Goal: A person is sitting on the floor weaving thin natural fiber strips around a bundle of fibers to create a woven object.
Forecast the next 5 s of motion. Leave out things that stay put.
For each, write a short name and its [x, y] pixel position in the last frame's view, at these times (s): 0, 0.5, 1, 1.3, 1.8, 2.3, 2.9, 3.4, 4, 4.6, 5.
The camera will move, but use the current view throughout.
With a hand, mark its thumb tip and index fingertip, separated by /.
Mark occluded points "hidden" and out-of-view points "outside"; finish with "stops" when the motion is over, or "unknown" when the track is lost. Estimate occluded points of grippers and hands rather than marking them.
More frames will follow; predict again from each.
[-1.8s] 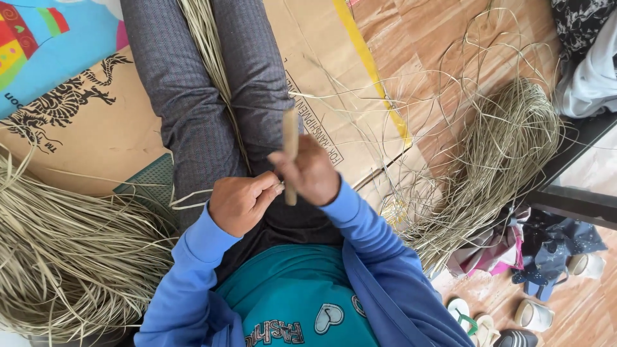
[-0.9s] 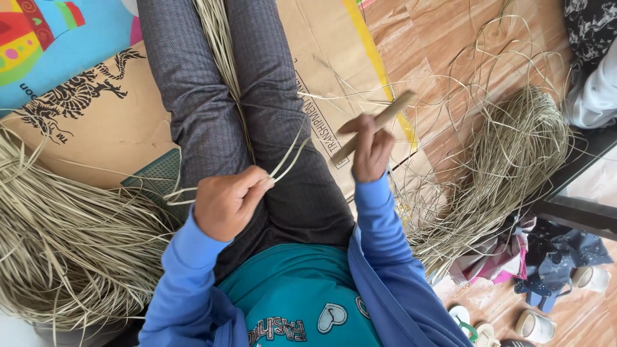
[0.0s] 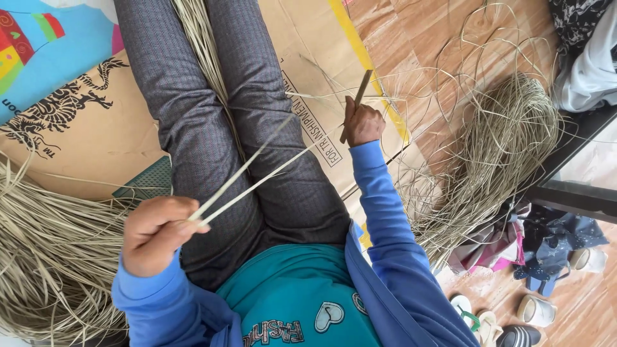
flat bamboo scraper stick: [356, 106] [348, 129] [332, 104] [381, 97] [273, 152] [332, 102] [310, 156] [304, 155] [267, 179] [278, 169] [320, 160]
pair of thin fiber strips: [260, 169] [269, 147] [276, 155] [271, 163] [270, 179] [278, 175] [270, 173] [270, 151] [252, 140] [265, 163] [258, 151]
left hand: [194, 225]/[202, 224] [253, 174]/[249, 187] [251, 195]/[251, 211] [220, 204]/[219, 218] [266, 177]/[253, 193] [223, 216]/[228, 233] [258, 179]/[253, 196] [255, 167]/[256, 180] [238, 164]/[248, 168] [251, 163]/[248, 171] [200, 156]/[205, 161]
right hand: [345, 97]/[355, 119] [341, 123]/[314, 133] [320, 98]/[333, 118] [369, 91]/[373, 107] [255, 156]/[269, 170] [321, 96]/[334, 116] [283, 167]/[279, 161] [313, 153]/[284, 165] [268, 179]/[267, 197] [282, 159]/[285, 185] [327, 149]/[330, 176]

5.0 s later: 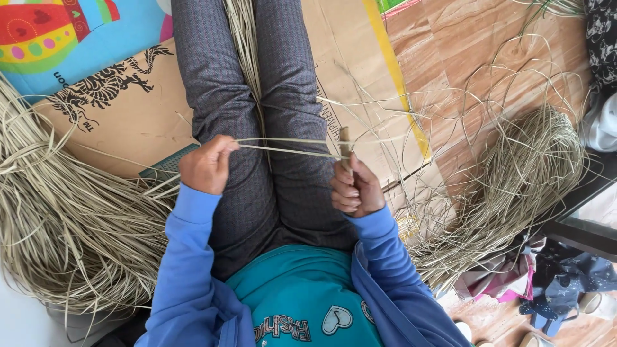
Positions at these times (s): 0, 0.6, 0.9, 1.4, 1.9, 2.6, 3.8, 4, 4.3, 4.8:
flat bamboo scraper stick: [346, 162] [304, 162] [296, 163] [311, 168] [369, 155] [319, 161] [320, 152] [310, 155] [312, 154] [315, 145]
pair of thin fiber strips: [287, 146] [300, 168] [292, 173] [295, 175] [302, 167] [289, 166] [302, 144] [293, 146] [288, 144] [292, 140]
left hand: [232, 143]/[236, 148] [286, 164]/[287, 179] [285, 162]/[278, 175] [283, 164]/[272, 176] [248, 160]/[248, 169] [259, 156]/[258, 164] [289, 155]/[286, 137] [287, 131]/[295, 134] [173, 21]/[181, 10] [287, 138]/[287, 132]
right hand: [355, 152]/[354, 179] [305, 164]/[300, 177] [297, 165]/[291, 173] [319, 161]/[320, 186] [378, 146]/[371, 169] [325, 155]/[332, 181] [301, 151]/[292, 156] [289, 157]/[285, 164] [293, 157]/[287, 164] [296, 148]/[291, 154]

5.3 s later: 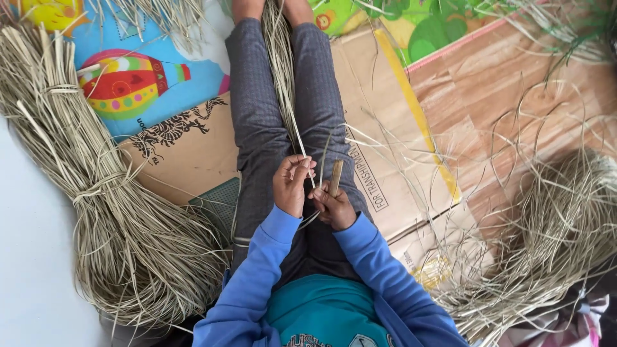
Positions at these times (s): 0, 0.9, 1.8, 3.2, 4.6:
pair of thin fiber strips: [313, 178] [313, 185] [311, 181] [298, 178] [312, 190]
left hand: [309, 163]/[310, 159] [303, 162]/[305, 158] [301, 159]/[299, 153] [233, 72]/[231, 71] [280, 137]/[279, 133]
right hand: [315, 186]/[313, 198] [317, 191]/[312, 198] [317, 192]/[311, 197] [314, 198]/[310, 205] [322, 202]/[316, 210]

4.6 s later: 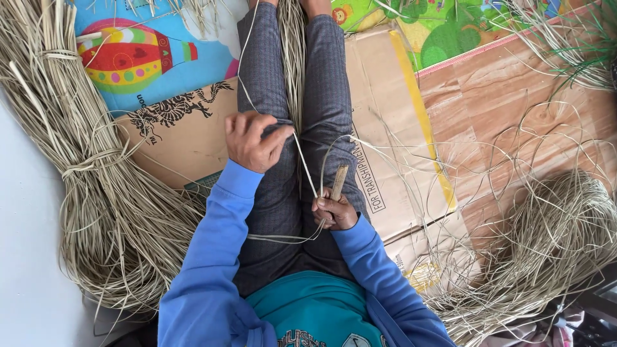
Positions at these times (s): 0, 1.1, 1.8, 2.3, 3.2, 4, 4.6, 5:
flat bamboo scraper stick: [335, 193] [344, 191] [374, 198] [371, 194] [376, 203] [364, 187] [341, 182] [374, 156]
pair of thin fiber strips: [313, 188] [325, 188] [329, 185] [311, 182] [332, 183] [334, 192] [328, 193] [342, 205]
left hand: [289, 131]/[287, 127] [327, 196]/[320, 188] [309, 180]/[314, 180] [277, 163]/[287, 153] [319, 184]/[312, 187] [325, 194]/[322, 194] [325, 195]/[320, 202] [336, 220]/[313, 238]
right hand: [320, 201]/[314, 208] [329, 186]/[323, 183] [354, 184]/[348, 184] [354, 178]/[349, 180] [376, 193]/[347, 184] [346, 177]/[347, 187] [329, 176]/[340, 190] [363, 146]/[371, 167]

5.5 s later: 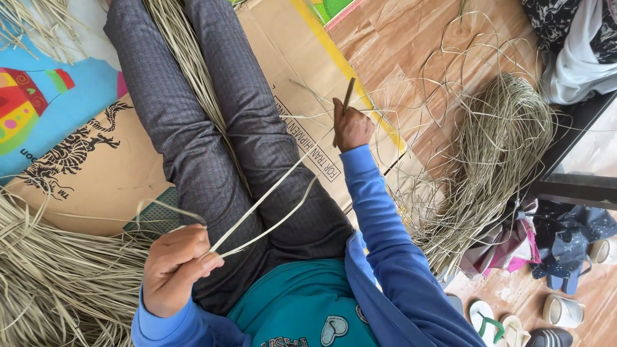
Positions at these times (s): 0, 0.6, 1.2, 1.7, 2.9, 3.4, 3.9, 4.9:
flat bamboo scraper stick: [343, 113] [279, 168] [353, 113] [282, 171] [287, 176] [254, 177] [296, 178] [257, 184]
pair of thin fiber strips: [270, 204] [272, 206] [250, 175] [270, 196] [234, 171] [249, 180] [241, 177] [257, 187]
left hand: [213, 255]/[216, 271] [269, 221]/[255, 234] [243, 210]/[234, 229] [278, 200]/[265, 219] [231, 185]/[239, 187] [245, 183]/[248, 194] [212, 174]/[211, 186] [253, 186]/[252, 200]
right hand: [336, 99]/[341, 122] [261, 163]/[276, 175] [344, 99]/[335, 112] [263, 168]/[275, 180] [286, 181]/[291, 174] [260, 176]/[263, 203] [301, 165]/[309, 195] [264, 180]/[268, 209]

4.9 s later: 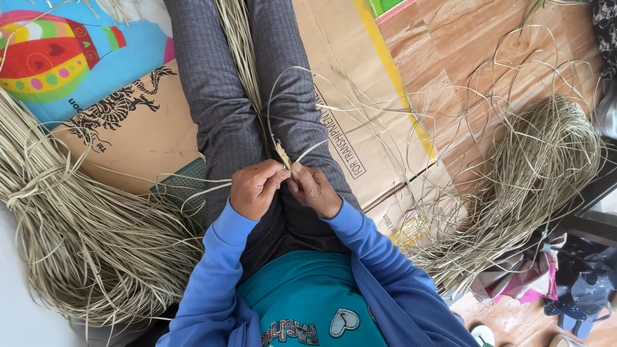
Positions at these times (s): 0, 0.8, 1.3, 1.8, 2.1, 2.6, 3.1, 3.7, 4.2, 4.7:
flat bamboo scraper stick: [289, 166] [423, 221] [286, 168] [324, 169] [364, 158] [283, 174] [289, 171] [352, 145] [347, 144] [320, 151]
pair of thin fiber strips: [290, 169] [265, 164] [287, 174] [281, 170] [279, 168] [281, 174] [281, 181] [273, 164] [246, 158] [281, 161]
left hand: [288, 166]/[284, 180] [245, 165]/[251, 174] [286, 175]/[279, 192] [247, 166]/[237, 185] [210, 165]/[213, 181] [274, 175]/[266, 193] [270, 180]/[262, 197] [195, 184]/[197, 195] [117, 176]/[109, 172] [233, 153]/[237, 137]
right hand: [297, 163]/[295, 192] [375, 192]/[378, 205] [288, 170]/[292, 193] [332, 154]/[337, 187] [378, 145]/[371, 175] [283, 182]/[284, 194] [294, 165]/[303, 194] [361, 136]/[359, 162] [353, 141]/[346, 163] [323, 147]/[317, 171]

